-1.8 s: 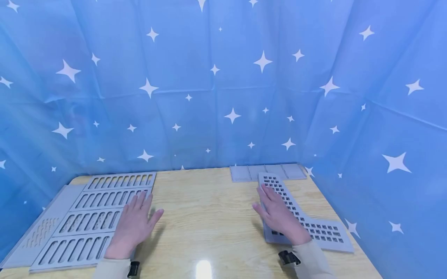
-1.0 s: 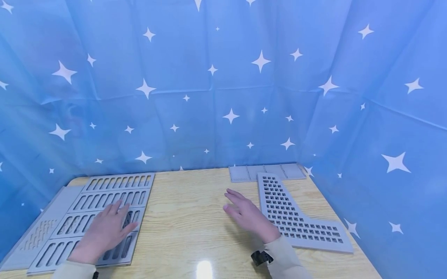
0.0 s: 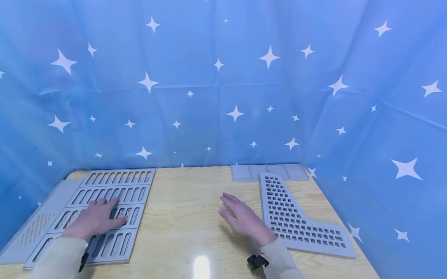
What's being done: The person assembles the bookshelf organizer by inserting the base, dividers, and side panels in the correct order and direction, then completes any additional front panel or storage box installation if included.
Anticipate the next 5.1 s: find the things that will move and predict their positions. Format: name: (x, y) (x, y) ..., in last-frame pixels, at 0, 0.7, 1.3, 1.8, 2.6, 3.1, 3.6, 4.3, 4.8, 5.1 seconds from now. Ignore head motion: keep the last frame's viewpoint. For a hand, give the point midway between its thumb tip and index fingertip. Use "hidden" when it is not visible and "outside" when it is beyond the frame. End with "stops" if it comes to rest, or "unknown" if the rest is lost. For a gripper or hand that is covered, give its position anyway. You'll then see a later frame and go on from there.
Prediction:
gray slotted base panel: (98, 207) (103, 206) (134, 204) (168, 205) (179, 213) (179, 214) (187, 218) (193, 232) (194, 236) (195, 236)
gray L-shaped perforated divider: (286, 214) (286, 214) (286, 214) (286, 214) (286, 214) (286, 214) (285, 206) (284, 195) (255, 177) (252, 174)
left hand: (127, 209) (130, 203) (158, 202) (188, 205) (196, 206) (169, 200) (172, 207) (179, 217) (182, 221) (182, 222)
right hand: (226, 203) (227, 203) (232, 204) (238, 203) (253, 199) (291, 207) unknown

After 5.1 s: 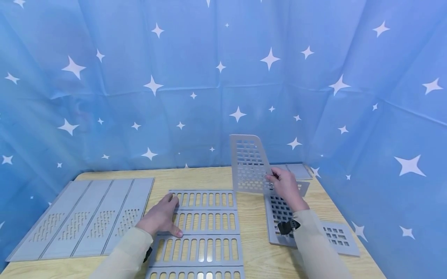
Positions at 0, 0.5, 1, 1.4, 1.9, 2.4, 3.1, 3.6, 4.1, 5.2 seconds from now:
gray slotted base panel: (199, 234) (199, 235) (200, 230) (203, 233) (211, 231) (211, 231) (212, 230) (216, 223) (211, 220) (211, 220)
gray L-shaped perforated divider: (254, 172) (248, 171) (253, 166) (246, 165) (233, 165) (232, 166) (204, 160) (198, 165) (197, 161) (196, 160)
left hand: (186, 221) (187, 221) (177, 195) (177, 192) (186, 188) (187, 188) (191, 187) (192, 201) (192, 211) (191, 211)
right hand: (273, 178) (267, 174) (271, 174) (262, 170) (251, 172) (271, 184) (250, 179) (243, 176) (239, 171) (300, 198)

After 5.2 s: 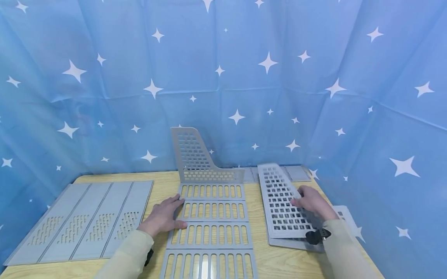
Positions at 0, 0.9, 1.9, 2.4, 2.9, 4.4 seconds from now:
gray L-shaped perforated divider: (284, 205) (268, 180) (261, 180) (250, 177) (236, 179) (201, 181)
right hand: (299, 199) (280, 178) (274, 178) (262, 178) (259, 186) (250, 193)

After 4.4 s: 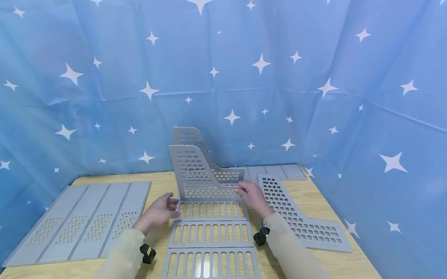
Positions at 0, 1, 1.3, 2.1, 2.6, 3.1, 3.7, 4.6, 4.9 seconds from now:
gray slotted base panel: (211, 221) (208, 214) stops
gray L-shaped perforated divider: (196, 180) (188, 173) stops
gray L-shaped perforated divider: (286, 211) (286, 211) (286, 211) (282, 211) (272, 193) (263, 188) (256, 190) (230, 188) (228, 188)
left hand: (182, 203) (186, 207) (185, 209) (185, 211) (184, 211) (184, 210) (173, 218) stops
right hand: (246, 191) (234, 185) (239, 182) (298, 214) (289, 193) (280, 191) (275, 199) (250, 200) (269, 203)

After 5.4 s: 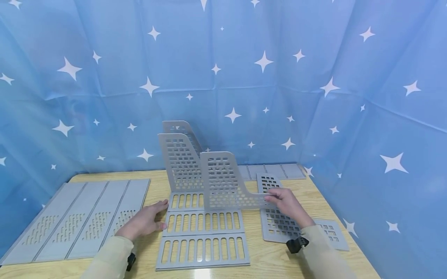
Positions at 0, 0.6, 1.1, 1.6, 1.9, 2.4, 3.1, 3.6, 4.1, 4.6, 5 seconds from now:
gray slotted base panel: (205, 212) (205, 212) (205, 212) (205, 212) (205, 212) (205, 213) (205, 203) (207, 227) stops
gray L-shaped perforated divider: (224, 188) (189, 187) (187, 188) (185, 188) (186, 188) (187, 177) stops
gray L-shaped perforated divider: (280, 215) (280, 215) (280, 215) (280, 215) (280, 215) (280, 215) (282, 207) (271, 193) (265, 197) (236, 198) (232, 197)
left hand: (174, 216) (173, 216) (174, 217) (174, 217) (176, 215) (174, 230) (178, 220) (177, 216) (177, 217) (174, 223) (175, 223)
right hand: (272, 201) (245, 202) (242, 201) (237, 202) (235, 200) unknown

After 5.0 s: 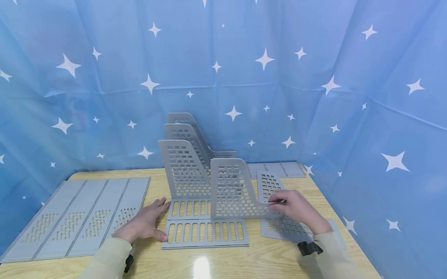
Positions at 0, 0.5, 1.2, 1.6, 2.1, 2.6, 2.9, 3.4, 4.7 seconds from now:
gray L-shaped perforated divider: (233, 196) (219, 196) (189, 197) stops
gray L-shaped perforated divider: (279, 219) (279, 219) (279, 219) (279, 219) (279, 219) (283, 209) (281, 209) (274, 204) (246, 222)
left hand: (175, 221) (175, 221) (176, 221) (176, 221) (177, 221) (176, 221) (176, 220) (176, 220) (174, 233)
right hand: (274, 207) (273, 209) (246, 209) (242, 209) (268, 199) (291, 209) (290, 204) (285, 198) (253, 230)

